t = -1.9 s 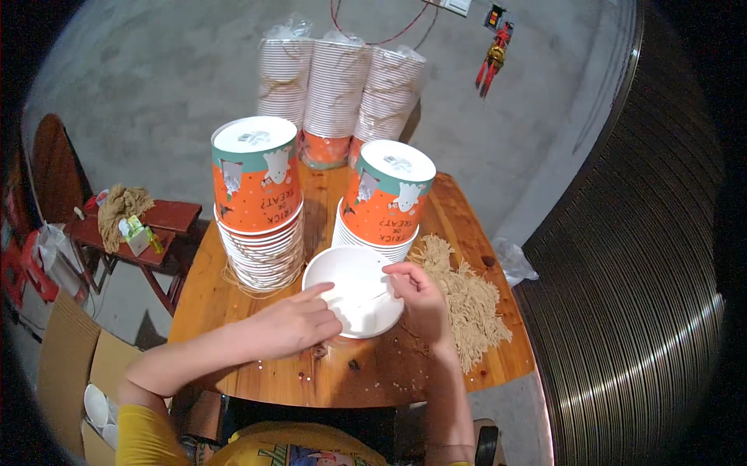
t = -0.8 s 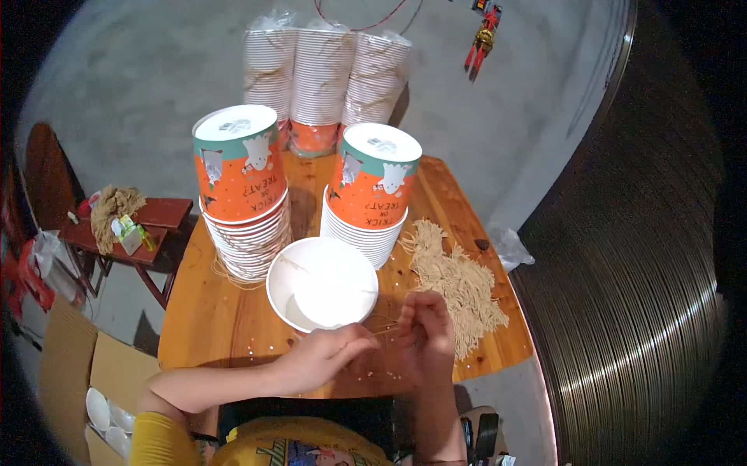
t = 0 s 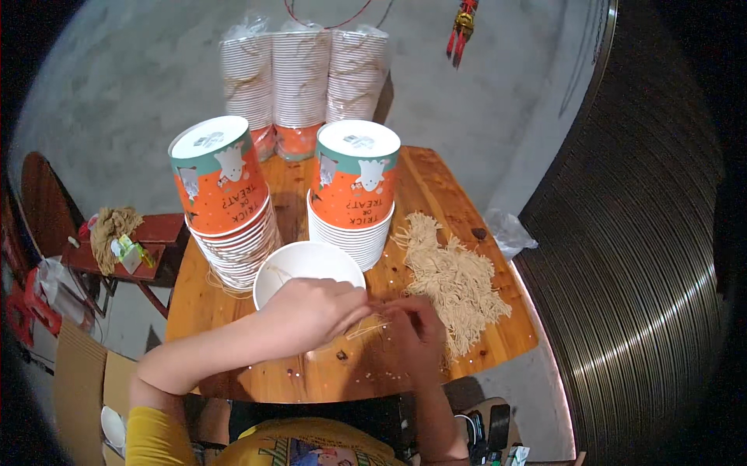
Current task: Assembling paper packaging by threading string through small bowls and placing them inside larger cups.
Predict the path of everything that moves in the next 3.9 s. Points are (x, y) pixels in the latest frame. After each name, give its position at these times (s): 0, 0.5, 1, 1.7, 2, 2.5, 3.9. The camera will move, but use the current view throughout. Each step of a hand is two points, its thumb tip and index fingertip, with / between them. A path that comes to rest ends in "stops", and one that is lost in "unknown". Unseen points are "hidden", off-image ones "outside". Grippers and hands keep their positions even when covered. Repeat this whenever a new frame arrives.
orange Halloween paper bucket: (307, 277) (301, 285) stops
piece of tan twine: (372, 315) (351, 315) (346, 316) (342, 320) (341, 299) (341, 295) (353, 301)
left hand: (359, 319)/(347, 307) (314, 331)/(335, 305) (312, 329)/(333, 304) (327, 313)/(325, 313) (319, 297)/(315, 299) (334, 309)/(338, 290) (346, 310)/(349, 308)
right hand: (395, 310)/(395, 304) (354, 326)/(357, 319) (341, 326)/(347, 324) (339, 320)/(343, 321) (345, 318)/(350, 311) (338, 300)/(337, 300) (345, 329)/(353, 320)

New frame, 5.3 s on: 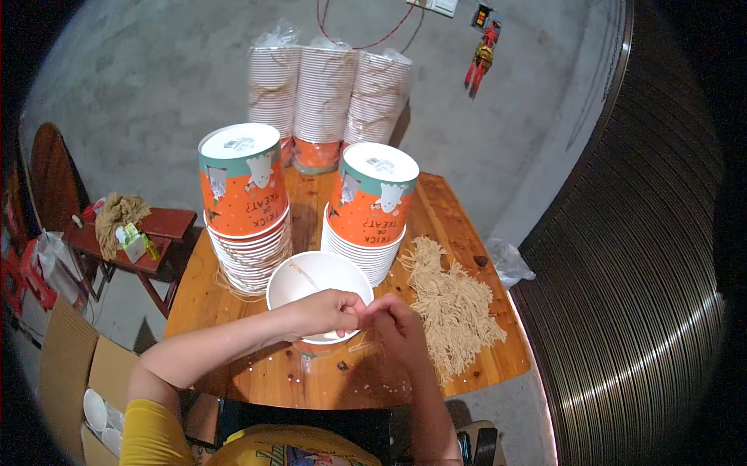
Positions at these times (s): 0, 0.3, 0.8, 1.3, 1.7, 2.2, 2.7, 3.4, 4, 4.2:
left hand: (357, 325)/(362, 325) (359, 324)/(362, 324) (362, 321)/(365, 318) (354, 323)/(358, 314) (348, 329)/(358, 312) (346, 329)/(348, 323) (348, 328)/(347, 321) (353, 330)/(361, 312) stops
right hand: (375, 315)/(369, 313) (376, 326)/(377, 323) (357, 331)/(366, 330) (370, 326)/(374, 317) (359, 327)/(367, 322) (357, 326)/(364, 325) (355, 328)/(363, 326) (366, 329)/(371, 326) stops

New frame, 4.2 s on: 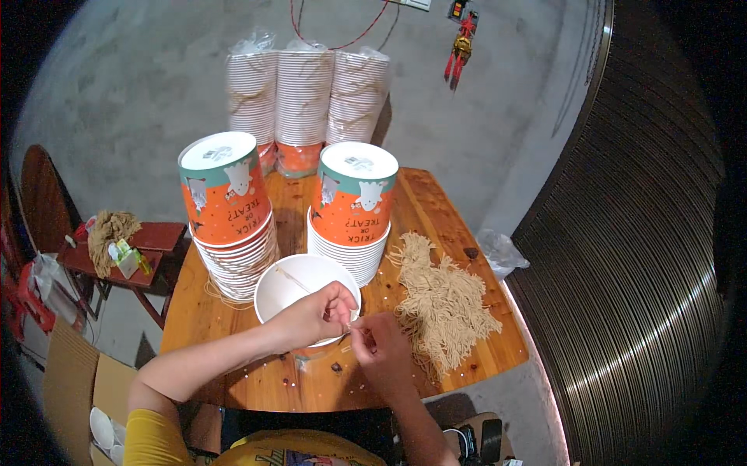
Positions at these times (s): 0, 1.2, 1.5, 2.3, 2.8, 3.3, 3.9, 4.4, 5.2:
orange Halloween paper bucket: (307, 304) (309, 304) (310, 303) (310, 303) (309, 303) (314, 304) (307, 314) (317, 331) (214, 135)
piece of tan twine: (350, 326) (353, 327) (353, 329) (351, 331) (351, 327) (359, 335) (323, 336) (332, 324) hidden
left hand: (346, 331)/(352, 310) (344, 331)/(352, 313) (344, 332)/(352, 314) (339, 327)/(341, 322) (343, 330)/(341, 326) (338, 350)/(329, 339) (324, 347)/(323, 342) (306, 353)/(304, 354) (172, 125)/(168, 85)
right hand: (356, 331)/(363, 328) (359, 333)/(363, 327) (362, 332)/(367, 326) (361, 336)/(366, 333) (358, 333)/(364, 328) (375, 339)/(377, 330) (331, 341)/(329, 334) (356, 319)/(354, 314) (260, 170)/(253, 185)

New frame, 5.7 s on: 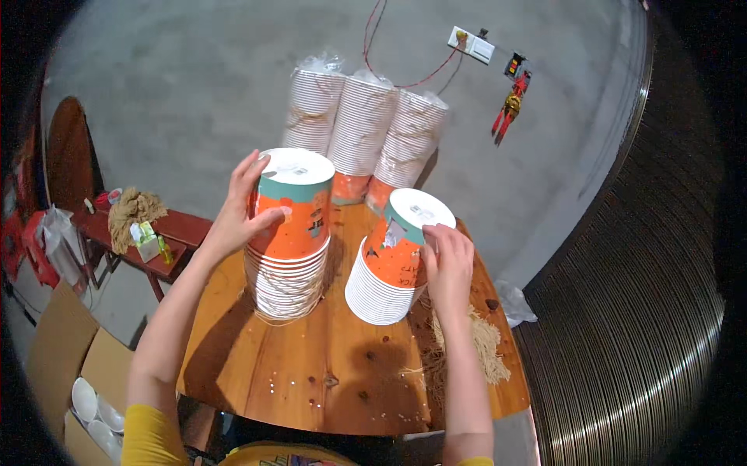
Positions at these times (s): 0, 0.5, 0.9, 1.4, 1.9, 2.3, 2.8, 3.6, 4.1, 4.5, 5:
orange Halloween paper bucket: (405, 239) (409, 238) (440, 206) (423, 319) (343, 324) (349, 325) (349, 325) (349, 325) (350, 327) (349, 326) (343, 327)
piece of tan twine: hidden hidden hidden hidden hidden (379, 381) (374, 389) (370, 391) (372, 361) stops
left hand: (283, 212)/(268, 157) (349, 304)/(352, 274) (365, 298)/(365, 272) (396, 334)/(404, 319) (359, 360)/(357, 351) (379, 392)/(389, 362) (361, 395)/(360, 387) (365, 393)/(361, 389) (362, 361)/(364, 350) (363, 357)/(367, 345) (367, 350)/(361, 349)
right hand: (426, 248)/(432, 231) (443, 230)/(445, 227) (490, 222)/(490, 217) (448, 358)/(452, 346) (388, 367)/(389, 357) (380, 386)/(388, 378) (386, 390)/(388, 387) (373, 395)/(374, 386) (374, 365)/(380, 365) (372, 361)/(378, 361) (368, 359)/(372, 358)

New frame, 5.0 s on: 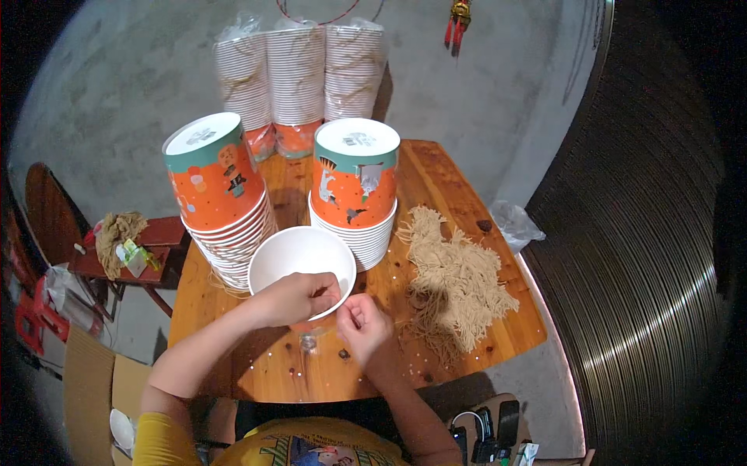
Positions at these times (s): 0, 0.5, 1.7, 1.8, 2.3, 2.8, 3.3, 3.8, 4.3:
piece of tan twine: (338, 308) (343, 291) (336, 307) (345, 297) (364, 284) (351, 304) (354, 301) (347, 302) (347, 301)
left hand: (333, 300)/(328, 300) (340, 295)/(340, 288) (344, 302)/(349, 301) (348, 307)/(351, 311) (352, 295)/(354, 305) (349, 307)/(356, 299) (343, 305)/(349, 288) (341, 308)/(343, 298) (339, 302)/(334, 298)
right hand: (342, 310)/(346, 308) (339, 299)/(343, 295) (333, 289)/(325, 290) (335, 275)/(326, 274) (361, 307)/(365, 304) (342, 319)/(351, 317) (356, 308)/(365, 293) (350, 307)/(359, 307) (349, 308)/(359, 308)

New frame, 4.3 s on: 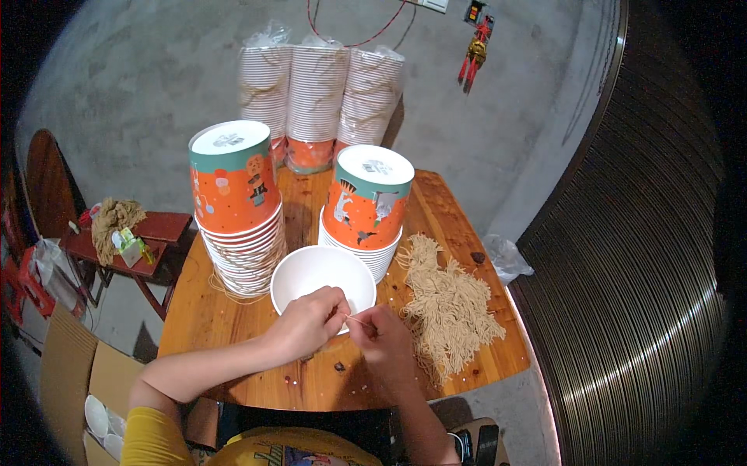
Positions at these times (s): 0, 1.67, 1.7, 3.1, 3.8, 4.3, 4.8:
piece of tan twine: (350, 317) (357, 323) (358, 323) (365, 322) (358, 328) (332, 330) (321, 322)
left hand: (343, 317)/(338, 312) (351, 322)/(346, 308) (351, 322)/(346, 308) (353, 319)/(351, 317) (348, 316)/(347, 305) (309, 350)/(307, 340) (313, 328)/(306, 329)
right hand: (351, 323)/(361, 323) (360, 331)/(360, 322) (361, 329)/(363, 320) (374, 320)/(375, 318) (370, 337)/(372, 331) (340, 318)/(341, 313) (326, 311)/(335, 310)

